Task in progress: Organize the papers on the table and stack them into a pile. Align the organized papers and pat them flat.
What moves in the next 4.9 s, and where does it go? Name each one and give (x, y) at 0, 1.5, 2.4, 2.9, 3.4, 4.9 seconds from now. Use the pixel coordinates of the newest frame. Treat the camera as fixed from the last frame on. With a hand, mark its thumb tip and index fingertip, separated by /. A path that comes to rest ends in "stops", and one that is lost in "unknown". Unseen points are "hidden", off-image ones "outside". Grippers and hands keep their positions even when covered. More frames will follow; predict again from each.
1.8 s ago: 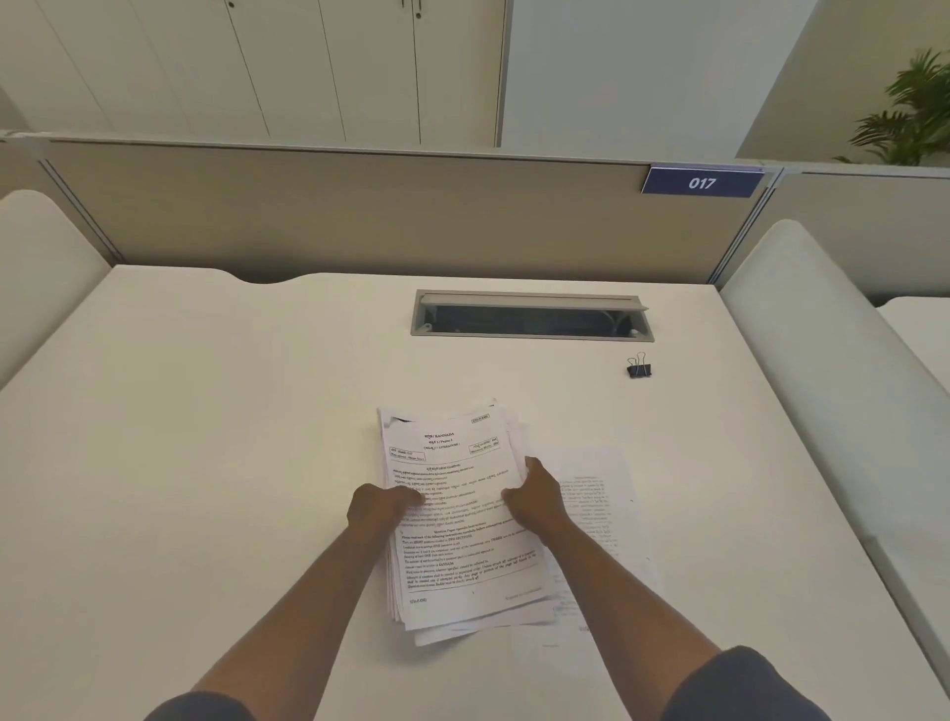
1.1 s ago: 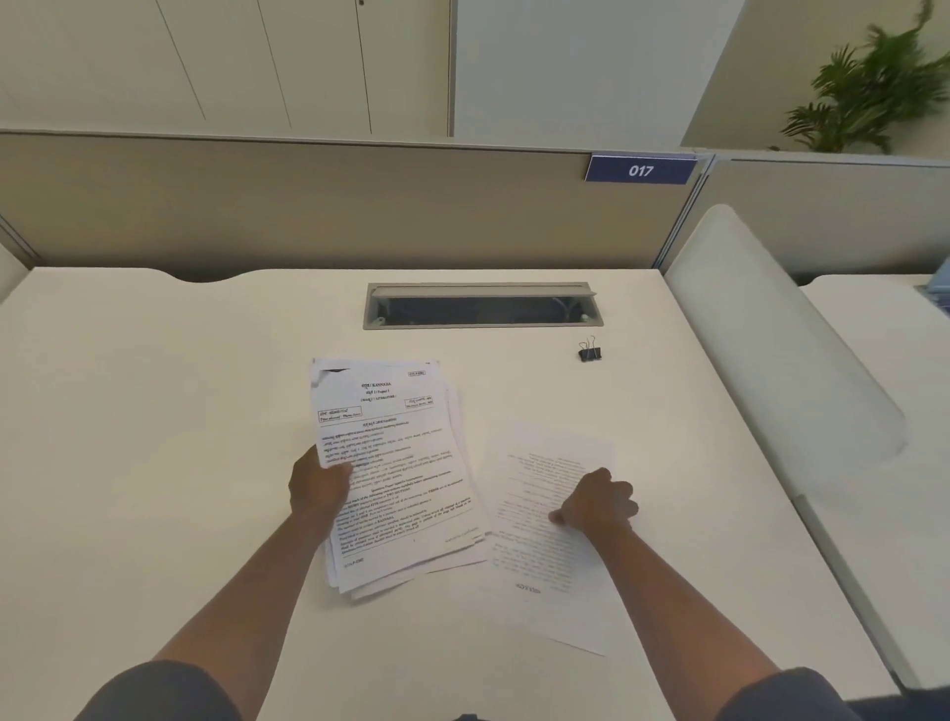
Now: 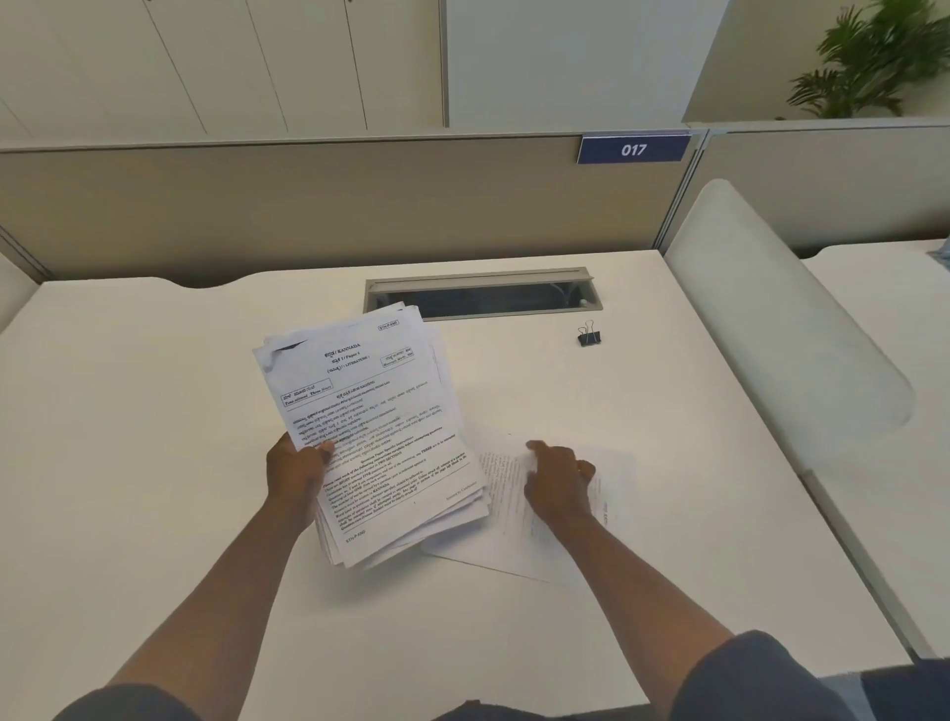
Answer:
stack of printed papers: (377, 436) (462, 487) (452, 420) (449, 385) (456, 418) (456, 397)
single printed sheet: (524, 508) (560, 488) hidden hidden hidden hidden
left hand: (332, 449)/(325, 428) (420, 449)/(433, 435) (400, 423)/(404, 402) (396, 386)/(393, 369) (412, 402)/(409, 378) (423, 388)/(389, 351)
right hand: (542, 473)/(531, 440) (524, 350)/(510, 364) (512, 394)/(505, 383) (504, 362)/(503, 349) (512, 372)/(502, 365) (509, 387)/(522, 365)

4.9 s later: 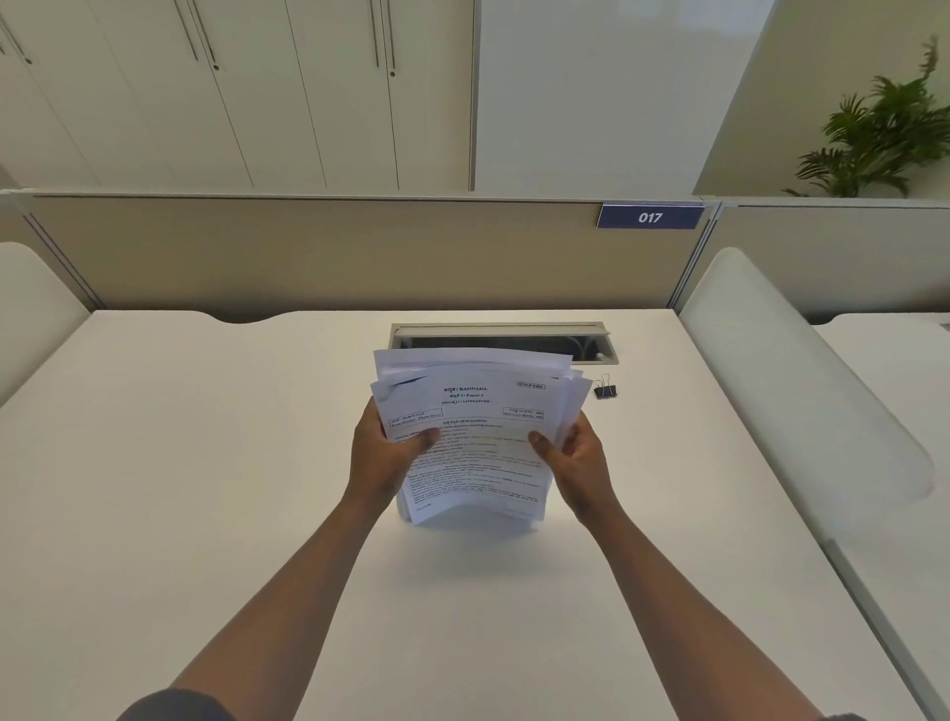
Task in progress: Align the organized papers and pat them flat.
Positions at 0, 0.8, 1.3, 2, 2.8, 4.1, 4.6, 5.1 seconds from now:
stack of printed papers: (477, 442) (477, 437) (477, 434) (477, 442) (481, 444) (481, 463) (495, 494) (489, 464)
left hand: (447, 431)/(415, 394) (430, 419)/(418, 392) (423, 401)/(404, 343) (428, 430)/(437, 414) (429, 475)/(438, 466) (450, 496)/(441, 472) (418, 492)/(420, 481) (418, 472)/(408, 451)
right hand: (529, 434)/(541, 413) (535, 422)/(537, 401) (539, 382)/(558, 332) (521, 421)/(516, 406) (529, 467)/(520, 447) (523, 494)/(529, 471) (559, 505)/(550, 483) (549, 479)/(552, 461)

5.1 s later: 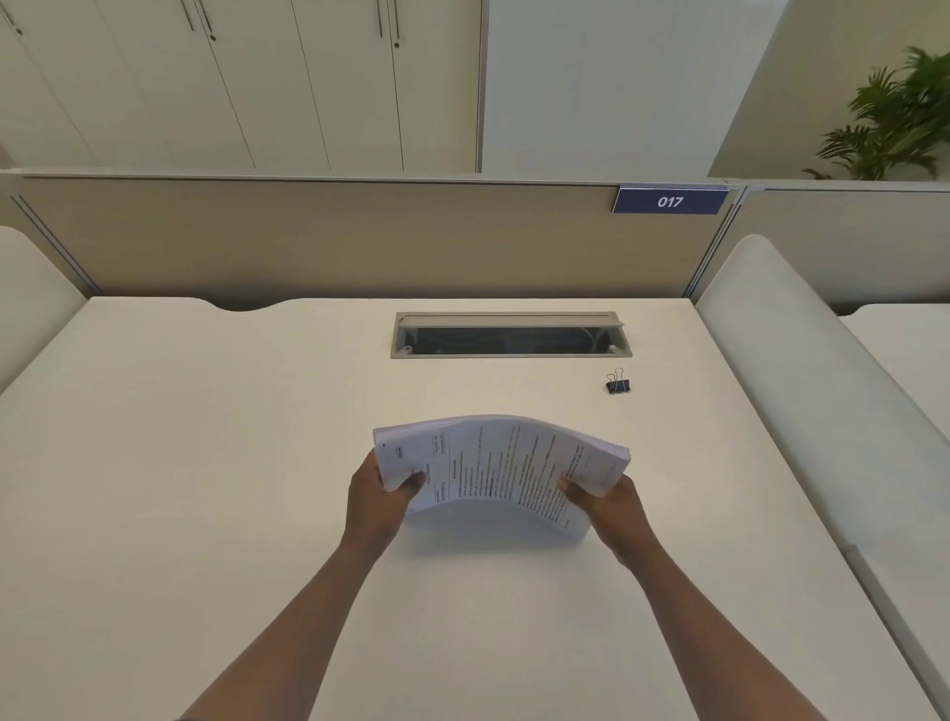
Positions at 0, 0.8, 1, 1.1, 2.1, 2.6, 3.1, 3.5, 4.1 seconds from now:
stack of printed papers: (499, 467) (496, 474) (494, 475) (495, 474) (499, 469) (502, 492) (510, 469) (500, 444) (500, 457)
left hand: (424, 474)/(414, 452) (395, 452)/(367, 409) (409, 464)/(401, 431) (413, 473)/(415, 454) (412, 477)/(414, 474) (423, 436)/(426, 448) (454, 432)/(391, 391) (430, 430)/(435, 419) (443, 454)/(452, 441)
right hand: (561, 483)/(564, 463) (590, 461)/(620, 412) (573, 472)/(576, 443) (565, 478)/(563, 463) (568, 472)/(564, 464) (526, 439)/(527, 410) (553, 434)/(549, 422) (553, 439)/(548, 427) (551, 449)/(548, 432)

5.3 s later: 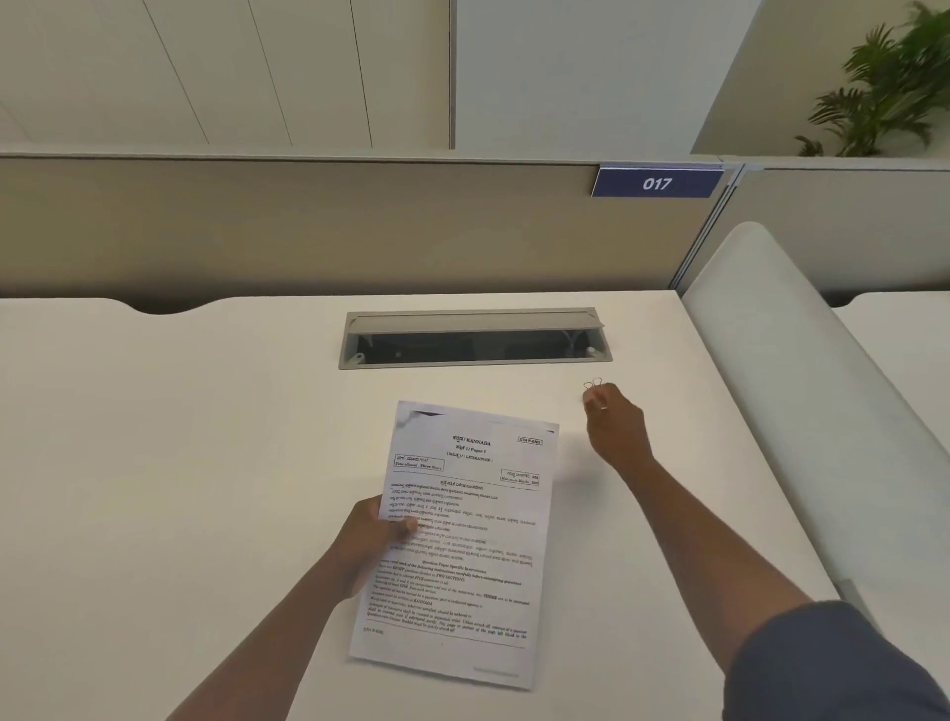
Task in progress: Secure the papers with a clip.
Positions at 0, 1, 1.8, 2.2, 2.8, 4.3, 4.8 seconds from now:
stack of printed papers: (457, 541) (470, 549) (449, 578) (449, 578) (450, 576) (454, 569) (452, 567)
black binder clip: (595, 391) (558, 379) (480, 428) (464, 451) (459, 474) (473, 411) (456, 416)
left hand: (439, 526)/(433, 508) (421, 533)/(430, 520) (408, 551)/(416, 541) (415, 553)/(419, 540) (411, 552)/(419, 537) (415, 544)/(421, 529) (413, 540)/(419, 526)
right hand: (594, 399)/(586, 403) (561, 374)/(570, 359) (486, 434)/(463, 440) (460, 472)/(448, 459) (457, 488)/(444, 460) (478, 420)/(481, 414) (462, 417)/(454, 423)

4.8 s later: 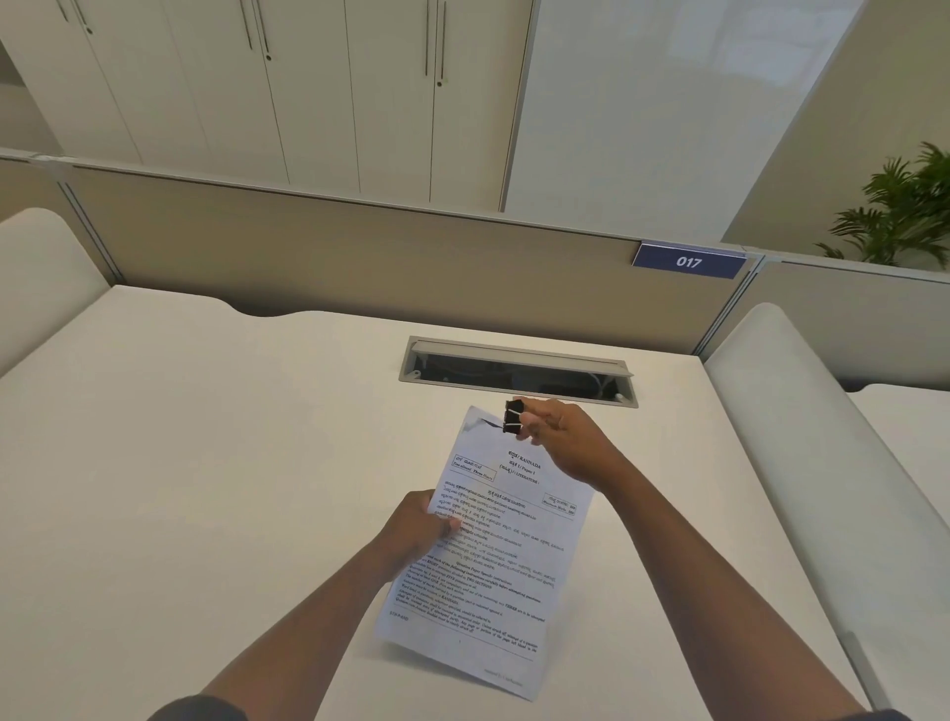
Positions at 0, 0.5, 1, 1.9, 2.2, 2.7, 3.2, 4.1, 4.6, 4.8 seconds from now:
black binder clip: (514, 416) (516, 422) (523, 403) (516, 404) (507, 407) (497, 411) stops
right hand: (522, 415)/(511, 422) (526, 402)/(515, 417) (528, 387)/(515, 401) (529, 385)/(524, 385) (521, 387)/(518, 386) (518, 399)/(506, 392) (497, 393)/(500, 383) (494, 389)/(499, 409) (492, 393)/(495, 406) (490, 391)/(493, 404)

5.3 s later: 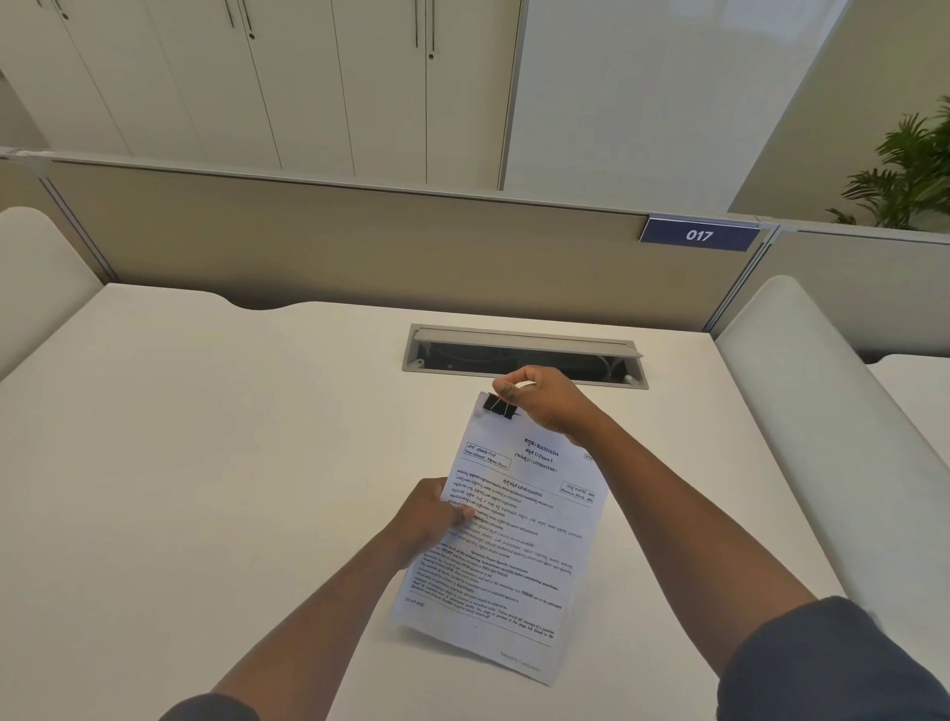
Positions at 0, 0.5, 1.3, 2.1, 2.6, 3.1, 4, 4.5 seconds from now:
stack of printed papers: (503, 535) (506, 536) (497, 527) (514, 489) (514, 492) (510, 503) (501, 494) (390, 454)
black binder clip: (500, 406) (499, 403) (473, 398) (448, 421) (461, 366) (458, 387) (454, 384) (349, 354)
left hand: (476, 510)/(480, 498) (480, 510)/(483, 498) (461, 505)/(468, 493) (455, 483)/(463, 477) (454, 484)/(455, 470) (452, 488)/(457, 471) (438, 524)/(448, 500) (327, 484)/(335, 467)
right hand: (492, 382)/(498, 389) (490, 420)/(494, 387) (566, 427)/(568, 425) (565, 475)/(556, 462) (581, 466)/(582, 452) (592, 483)/(572, 471) (563, 490)/(571, 467) (455, 454)/(455, 447)

